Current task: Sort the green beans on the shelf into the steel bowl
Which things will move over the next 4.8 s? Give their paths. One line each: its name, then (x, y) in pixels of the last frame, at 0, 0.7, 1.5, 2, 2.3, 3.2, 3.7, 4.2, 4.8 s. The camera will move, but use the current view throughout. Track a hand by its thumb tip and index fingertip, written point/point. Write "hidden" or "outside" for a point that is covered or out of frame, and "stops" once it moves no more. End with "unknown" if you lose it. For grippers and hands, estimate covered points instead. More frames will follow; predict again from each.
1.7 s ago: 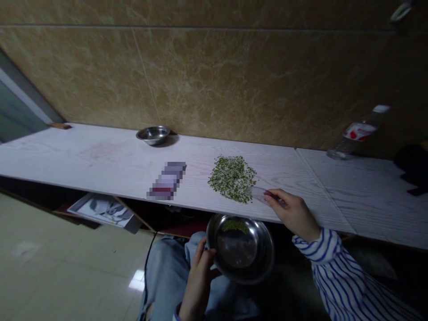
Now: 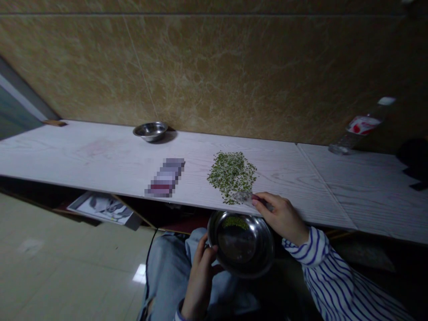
large steel bowl: (241, 243) (241, 244) (239, 243) (238, 242) (238, 243) (238, 242) (236, 242) (230, 236) (231, 237)
clear plastic scraper: (247, 198) (246, 202) (242, 200) (241, 193) (241, 196) (239, 193) (234, 197) (240, 198) (235, 208)
right hand: (255, 200)/(249, 200) (253, 203)/(250, 204) (250, 202)/(246, 202) (248, 194)/(244, 194) (247, 198)/(243, 198) (247, 194)/(242, 195) (242, 196)/(238, 197) (247, 200)/(243, 199) (247, 209)/(242, 208)

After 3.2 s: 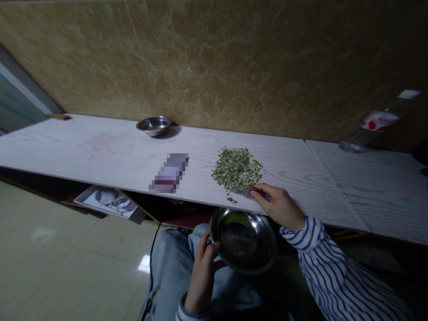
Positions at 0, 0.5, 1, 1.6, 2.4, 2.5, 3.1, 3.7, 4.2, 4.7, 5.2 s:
large steel bowl: (243, 240) (241, 239) (234, 234) (235, 235) (229, 232) (229, 232) (237, 242) stops
clear plastic scraper: (245, 191) (239, 195) (246, 195) (241, 206) (235, 206) (242, 202) (266, 195) (270, 195) (252, 194) (253, 180) (268, 181)
left hand: (215, 240)/(213, 228) (214, 239)/(212, 226) (210, 237)/(209, 227) (210, 237)/(209, 226) (204, 238)/(203, 226) (205, 238)/(203, 227) (213, 245)/(211, 230) (214, 242)/(212, 230) (215, 243)/(212, 230) (213, 244)/(210, 229) (213, 243)/(208, 230)
right hand: (253, 192)/(248, 192) (248, 194)/(243, 194) (253, 198)/(248, 196) (253, 207)/(248, 206) (245, 205)/(241, 205) (252, 204)/(248, 202) (275, 199)/(271, 197) (279, 200)/(275, 198) (261, 196)/(256, 194) (263, 184)/(258, 182) (275, 185)/(271, 183)

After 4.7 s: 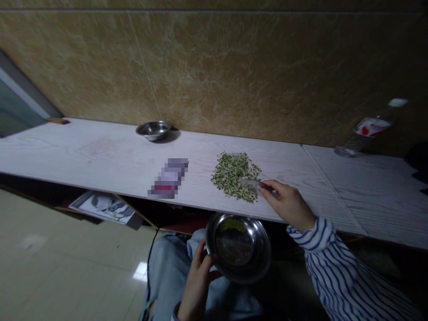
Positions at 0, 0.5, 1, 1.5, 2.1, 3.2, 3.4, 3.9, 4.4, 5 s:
clear plastic scraper: (252, 185) (266, 186) (249, 198) (243, 184) (248, 190) (258, 176) (257, 176) (281, 184) (269, 194) (282, 203)
right hand: (262, 188)/(257, 186) (274, 189)/(270, 187) (259, 197)/(252, 196) (252, 184)/(246, 183) (256, 190)/(250, 188) (259, 177)/(260, 177) (258, 176)/(258, 176) (287, 189)/(284, 187) (277, 198)/(272, 195) (291, 209)/(288, 205)

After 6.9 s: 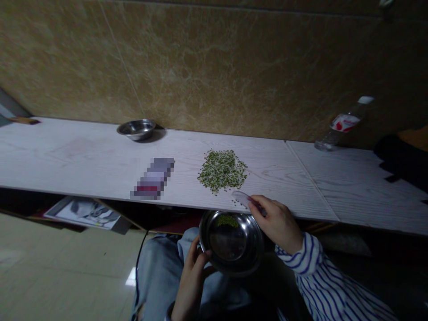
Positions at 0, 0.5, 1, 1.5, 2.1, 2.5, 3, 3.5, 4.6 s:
clear plastic scraper: (243, 199) (244, 201) (245, 193) (239, 191) (236, 190) (239, 188) (236, 189) (234, 187) (231, 190)
right hand: (252, 203)/(246, 201) (254, 204)/(248, 201) (254, 196)/(249, 193) (249, 193)/(243, 190) (245, 193)/(240, 191) (247, 191)/(243, 189) (244, 191)/(239, 189) (242, 188)/(237, 187) (240, 190)/(234, 189)

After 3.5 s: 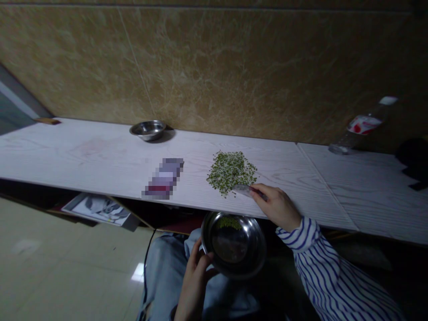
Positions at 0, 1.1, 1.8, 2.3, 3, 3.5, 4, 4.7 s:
clear plastic scraper: (243, 190) (240, 193) (239, 198) (236, 197) (230, 200) (231, 210) (229, 198) (238, 183)
right hand: (252, 191)/(246, 189) (250, 193)/(243, 191) (251, 197)/(244, 196) (246, 198)/(240, 196) (238, 202)/(233, 200) (243, 211)/(237, 210) (239, 202)/(232, 199) (246, 185)/(240, 182)

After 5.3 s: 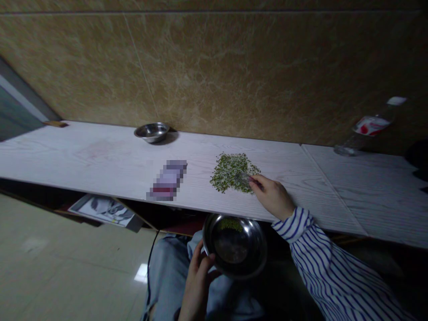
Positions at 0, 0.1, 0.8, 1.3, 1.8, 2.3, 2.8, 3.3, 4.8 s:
clear plastic scraper: (245, 179) (243, 180) (244, 191) (252, 194) (253, 197) (250, 197) (246, 198) (246, 197) (246, 200)
right hand: (252, 182)/(247, 182) (250, 183)/(245, 183) (253, 194)/(248, 191) (263, 198)/(257, 195) (263, 200)/(258, 198) (259, 198)/(253, 196) (256, 200)/(248, 198) (256, 198)/(249, 195) (256, 201)/(249, 199)

